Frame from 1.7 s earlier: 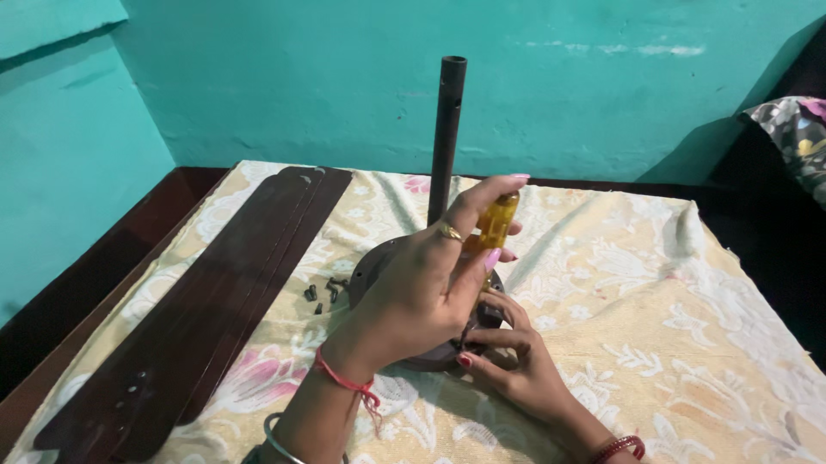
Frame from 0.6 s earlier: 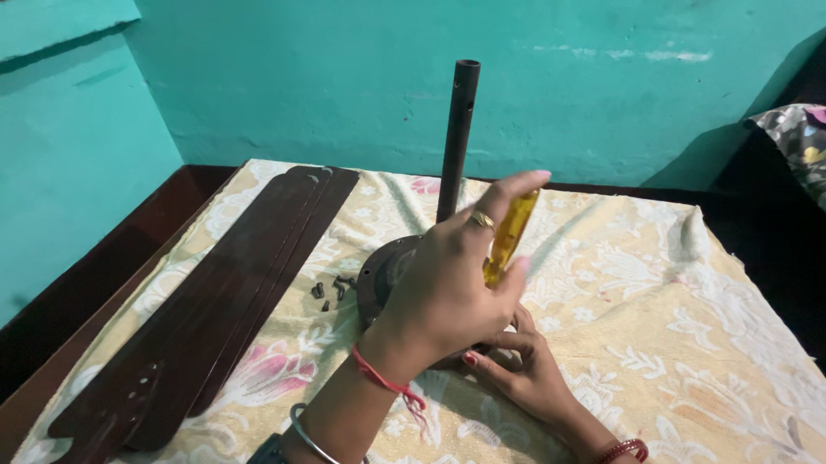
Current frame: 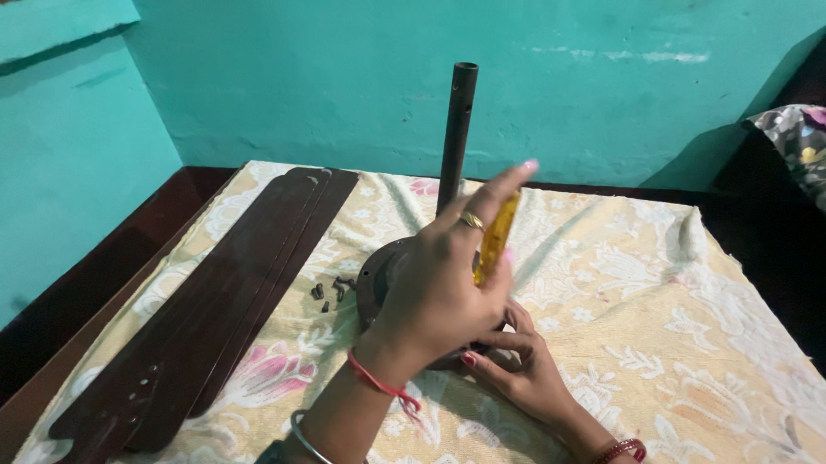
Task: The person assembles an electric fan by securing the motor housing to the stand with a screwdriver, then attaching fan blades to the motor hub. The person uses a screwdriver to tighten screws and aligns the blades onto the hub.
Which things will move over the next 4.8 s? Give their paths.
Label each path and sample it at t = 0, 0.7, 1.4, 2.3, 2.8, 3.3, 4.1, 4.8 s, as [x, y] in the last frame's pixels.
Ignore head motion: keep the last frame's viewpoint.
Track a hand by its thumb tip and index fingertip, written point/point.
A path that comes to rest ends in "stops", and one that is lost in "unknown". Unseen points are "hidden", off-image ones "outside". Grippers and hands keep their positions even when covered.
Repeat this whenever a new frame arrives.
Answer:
yellow-handled screwdriver: [483, 273] [486, 269] [482, 269] [493, 271] [498, 279] [483, 260] [233, 269] [246, 285]
small dark screw: hidden hidden hidden hidden hidden [466, 347] [377, 338] [301, 331]
left hand: [510, 254]/[526, 163] [514, 252]/[524, 158] [522, 255]/[507, 169] [528, 259]/[522, 171] [526, 272]/[534, 184] [524, 249]/[504, 162] [221, 252]/[118, 262] [238, 238]/[252, 245]
right hand: [469, 362]/[464, 338] [469, 364]/[465, 338] [472, 365]/[467, 340] [473, 363]/[469, 339] [476, 361]/[471, 345] [472, 362]/[465, 344] [365, 344]/[360, 322] [446, 302]/[463, 321]

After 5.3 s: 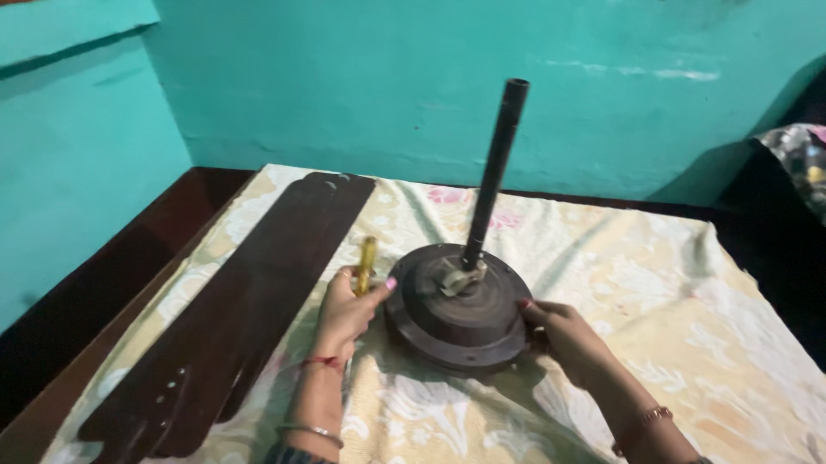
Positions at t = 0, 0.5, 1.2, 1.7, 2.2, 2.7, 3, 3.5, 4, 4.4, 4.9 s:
yellow-handled screwdriver: [361, 289] [373, 320] [447, 266] [484, 284] [498, 293] [519, 280] [512, 287] [498, 285] [511, 302] [533, 301] [527, 302]
fan motor cover with downrod: [460, 294] [471, 304] stops
round lower motor housing: [454, 365] [464, 379] hidden hidden hidden hidden hidden hidden hidden hidden hidden
left hand: [392, 281]/[374, 277] [409, 315]/[392, 298] [458, 254]/[453, 245] [497, 287]/[459, 199] [522, 298]/[495, 213] [563, 261]/[565, 178] [538, 278]/[543, 201] [527, 275]/[520, 201] [542, 296]/[535, 220] [565, 293]/[565, 215] [560, 286]/[558, 208]
right hand: [529, 307]/[512, 309] [544, 318]/[527, 332] [489, 403]/[487, 364] [472, 392]/[482, 363] [473, 394]/[481, 364] [478, 394]/[488, 364] [475, 393]/[482, 364] [475, 388]/[484, 361] [480, 391]/[485, 362] stops

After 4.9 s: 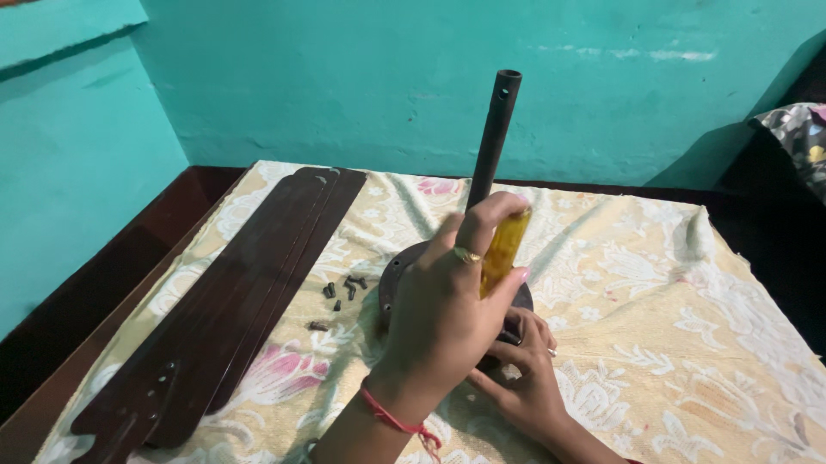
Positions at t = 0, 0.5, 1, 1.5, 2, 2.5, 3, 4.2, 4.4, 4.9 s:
yellow-handled screwdriver: [490, 284] [479, 283] [482, 285] [479, 284] [428, 241] [275, 304] [290, 335] stops
fan motor cover with downrod: [458, 293] [456, 294] [456, 292] [456, 291] [462, 294] [452, 295] [452, 295] [472, 270] [532, 301] [602, 338]
round lower motor housing: hidden hidden hidden hidden hidden hidden hidden [422, 318] [441, 314] [453, 316]
small dark screw: hidden hidden hidden hidden [466, 353] [360, 337] hidden [317, 344] stops
left hand: [527, 267]/[517, 190] [513, 265]/[499, 178] [520, 268]/[508, 182] [509, 273]/[508, 189] [452, 223]/[398, 152] [280, 258]/[243, 235] [360, 275]/[358, 272] [356, 281]/[384, 271] [362, 278]/[391, 265] [377, 282]/[394, 272]
right hand: [469, 377]/[471, 349] [465, 378]/[470, 351] [466, 376]/[468, 348] [469, 377]/[474, 348] [469, 371]/[469, 349] [362, 353]/[364, 341] [429, 257]/[481, 226] [572, 179]/[526, 217] [636, 212]/[580, 241] [673, 257]/[637, 275]

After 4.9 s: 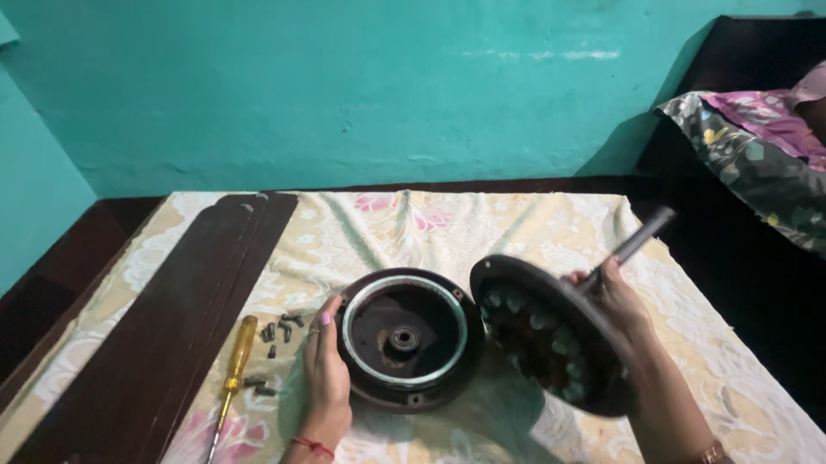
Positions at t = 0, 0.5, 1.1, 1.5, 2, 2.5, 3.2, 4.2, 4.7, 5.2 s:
fan motor cover with downrod: [555, 333] [554, 292] [565, 288] [560, 295] [554, 290] [552, 293] [542, 285] [527, 307] [493, 317] [400, 317]
round lower motor housing: [407, 339] [405, 338] [413, 333] [413, 333] [413, 333] [413, 333] [413, 333] [410, 337] [398, 338] [366, 353]
left hand: [322, 313]/[340, 297] [327, 313]/[337, 297] [506, 377]/[497, 328] [563, 299]/[631, 270] [563, 354]/[568, 235] [612, 370]/[581, 239] [577, 350]/[570, 218] [347, 319]/[315, 308] [320, 323]/[325, 307] [279, 322]/[324, 295]
right hand: [610, 248]/[580, 269] [586, 248]/[563, 256] [572, 256]/[555, 246] [566, 274]/[556, 244] [563, 277]/[548, 250] [572, 270]/[543, 249] [576, 253]/[525, 240] [602, 234]/[562, 259] [601, 228]/[539, 261] [405, 231]/[406, 269]

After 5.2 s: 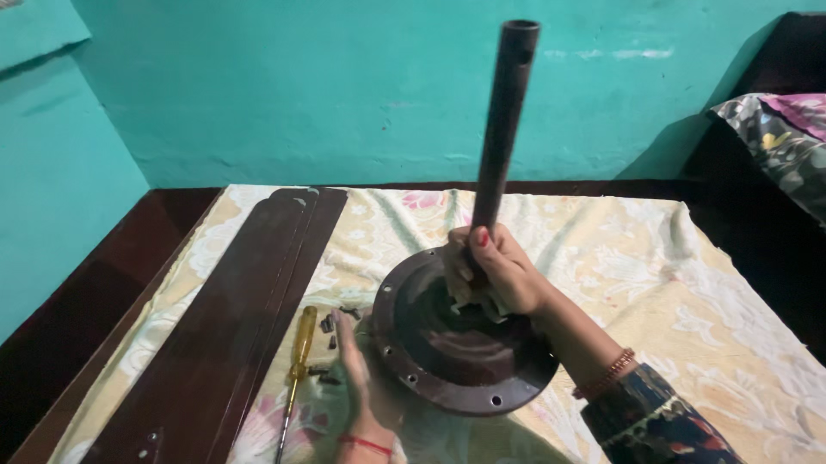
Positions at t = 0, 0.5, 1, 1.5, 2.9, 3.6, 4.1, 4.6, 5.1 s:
round lower motor housing: [432, 354] [438, 351] [457, 376] [467, 374] [480, 379] [476, 370] [479, 375] [474, 367] [477, 369]
small dark screw: [329, 380] [329, 380] [329, 380] [329, 380] [329, 380] [329, 380] [329, 380] [336, 380] [359, 395]
left hand: [344, 317]/[384, 292] [331, 316]/[373, 304] [371, 320]/[371, 305] [376, 323]/[367, 314] [470, 379]/[394, 296] [467, 414]/[372, 302] [468, 416]/[374, 303] [346, 384]/[335, 377] [370, 403]/[362, 388]
right hand: [486, 230]/[478, 270] [500, 225]/[482, 272] [480, 220]/[470, 248] [477, 223]/[467, 244] [509, 412]/[540, 290] [492, 409]/[533, 299] [485, 408]/[537, 307] [487, 411]/[542, 298] [489, 415]/[535, 299]

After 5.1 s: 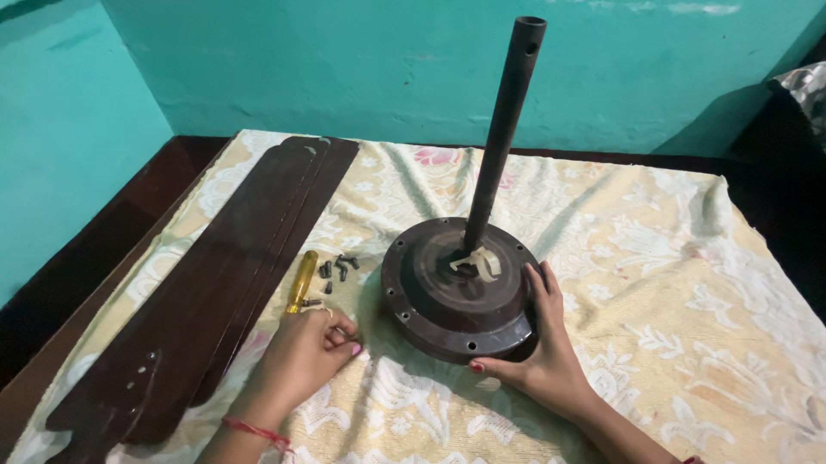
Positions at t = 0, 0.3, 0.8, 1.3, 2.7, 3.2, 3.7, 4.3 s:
yellow-handled screwdriver: [290, 313] [290, 313] [290, 313] [290, 313] [290, 313] [290, 313] [290, 313] [278, 301]
small dark screw: [348, 339] [344, 341] [336, 344] [336, 344] [411, 330] [439, 338] [468, 347] [473, 341]
left hand: [359, 348]/[354, 334] [446, 308]/[374, 247] [455, 371]/[378, 245] [453, 374]/[379, 241] [401, 344]/[403, 330] [468, 378]/[468, 376] [371, 317]/[349, 248] [289, 298]/[279, 292]
right hand: [472, 369]/[532, 261] [478, 364]/[554, 256] [480, 366]/[531, 258] [480, 363]/[535, 258] [482, 368]/[535, 259] [485, 368]/[540, 261] [481, 363]/[478, 327] [477, 357]/[473, 337]

